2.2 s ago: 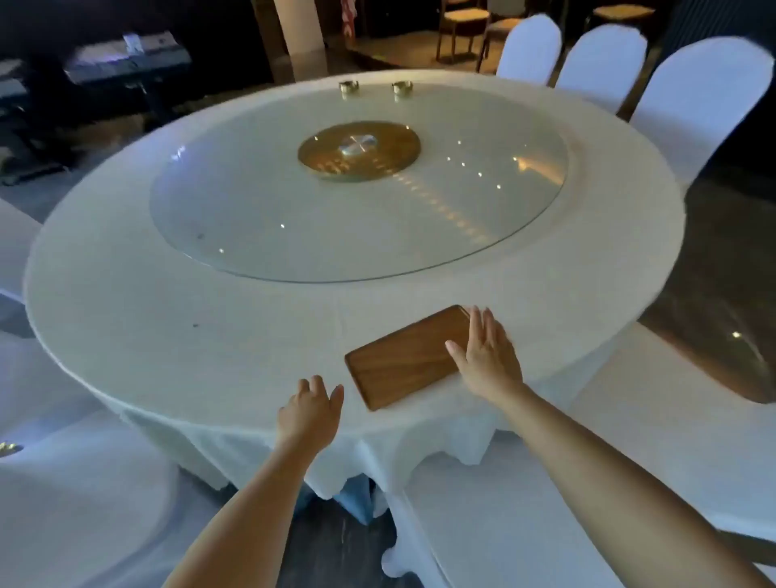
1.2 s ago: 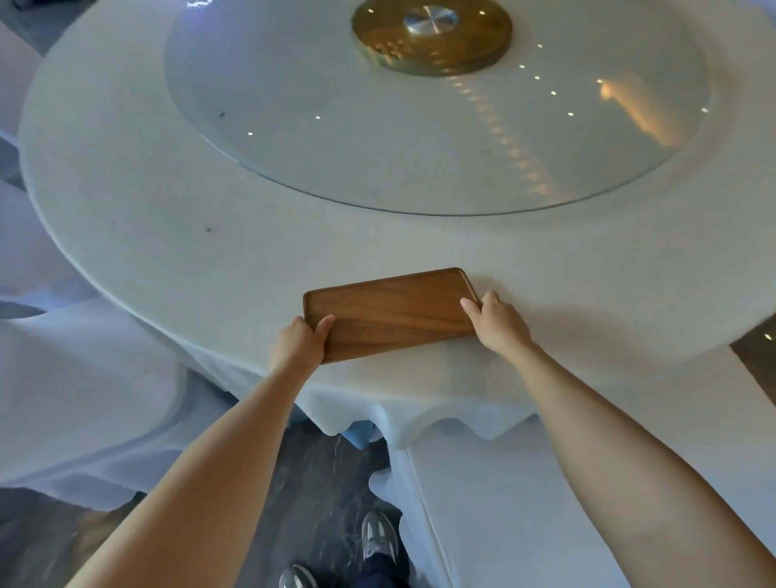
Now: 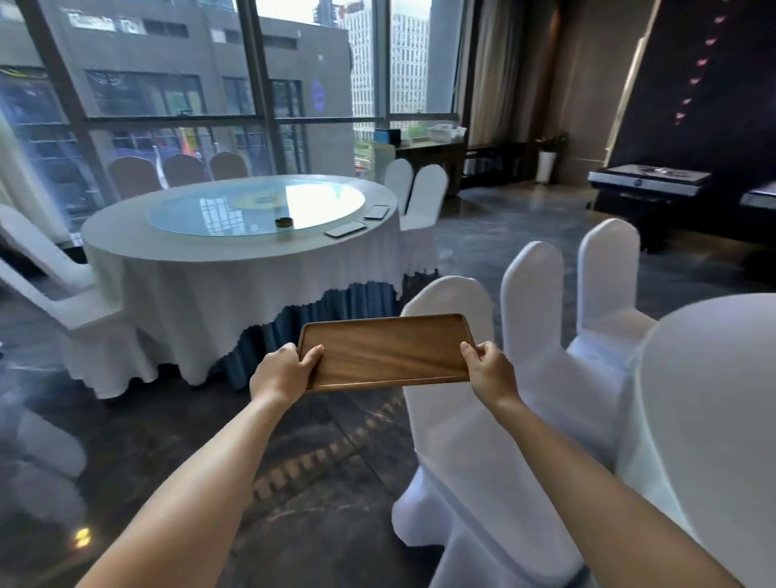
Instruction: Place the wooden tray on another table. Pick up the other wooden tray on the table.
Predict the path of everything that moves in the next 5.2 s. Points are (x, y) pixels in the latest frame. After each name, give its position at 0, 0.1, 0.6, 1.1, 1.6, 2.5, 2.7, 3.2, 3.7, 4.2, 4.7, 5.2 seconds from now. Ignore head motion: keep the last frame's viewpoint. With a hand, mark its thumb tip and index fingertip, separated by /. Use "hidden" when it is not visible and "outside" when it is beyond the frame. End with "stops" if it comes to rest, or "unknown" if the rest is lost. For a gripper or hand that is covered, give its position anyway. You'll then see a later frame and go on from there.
light brown wooden tray: (386, 352) (358, 341) (317, 274) (328, 235) (337, 216) (352, 221) stops
left hand: (316, 342)/(296, 366) (291, 334)/(271, 359) (271, 274)/(257, 293) (297, 236)/(288, 249) (310, 216)/(307, 226) (329, 227)/(328, 235) (328, 229)/(328, 237) (329, 234)/(327, 241) (327, 231)/(325, 238) (347, 214)/(345, 219) (368, 216)/(368, 224) (368, 220)/(370, 228)
right hand: (463, 341)/(464, 357) (432, 329)/(435, 343) (367, 267)/(372, 277) (367, 232)/(369, 240) (368, 216)/(369, 221) (371, 217)/(374, 222) (368, 218)/(372, 223) (365, 222)/(369, 226) (364, 222)/(368, 226) (372, 208)/(376, 213) (384, 202)/(387, 207) (384, 206)/(387, 210)

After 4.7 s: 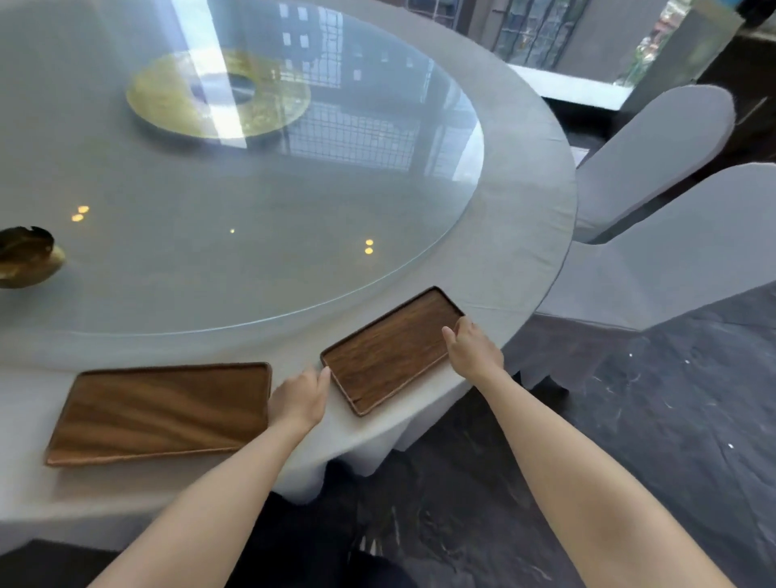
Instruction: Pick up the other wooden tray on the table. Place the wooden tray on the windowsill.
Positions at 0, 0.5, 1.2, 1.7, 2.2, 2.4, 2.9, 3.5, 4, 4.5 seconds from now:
dark brown wooden tray: (394, 349) (393, 351) (331, 329) (203, 375) (197, 403) (195, 404) (195, 403) (269, 396) (535, 358) outside
left hand: (323, 363)/(313, 383) (332, 363)/(324, 389) (231, 330)/(228, 351) (69, 367)/(65, 390) (73, 387)/(68, 404) (70, 388)/(68, 404) (87, 389)/(79, 414) (182, 370)/(168, 399) (484, 312)/(455, 339) (756, 278)/(725, 292)
right hand: (447, 324)/(458, 331) (459, 311)/(468, 320) (411, 301)/(422, 327) (281, 355)/(297, 376) (266, 391)/(283, 415) (266, 393)/(280, 419) (262, 389)/(265, 422) (341, 402)/(329, 434) (644, 397)/(629, 429) outside

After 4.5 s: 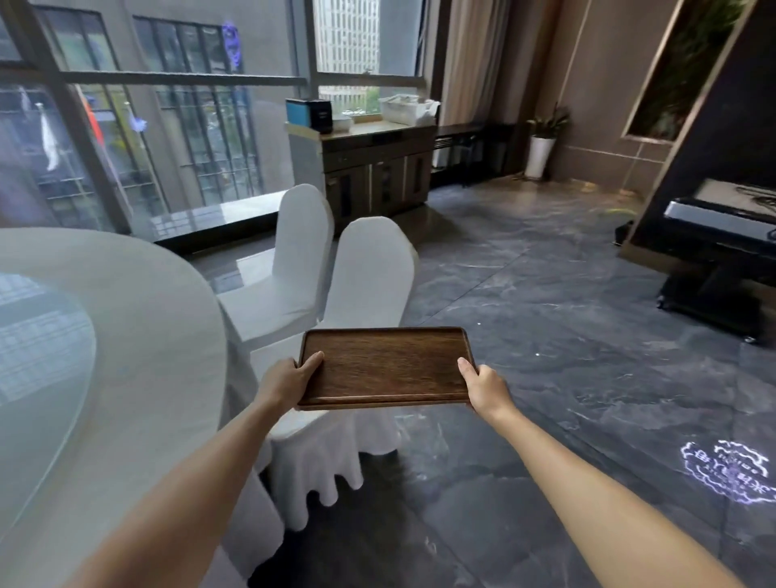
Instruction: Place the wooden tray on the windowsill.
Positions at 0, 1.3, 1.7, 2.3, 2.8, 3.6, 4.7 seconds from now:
dark brown wooden tray: (384, 366) (466, 184) (448, 156) (430, 133) (409, 126) (389, 119) (359, 125)
left hand: (320, 351)/(302, 382) (442, 178)/(438, 188) (429, 151)/(426, 158) (415, 131)/(414, 137) (397, 123)/(395, 127) (378, 118)/(378, 124) (351, 122)/(348, 129)
right hand: (461, 357)/(463, 385) (494, 179)/(496, 191) (472, 152)/(474, 163) (446, 130)/(447, 137) (423, 124)/(424, 131) (398, 116)/(401, 119) (368, 121)/(370, 126)

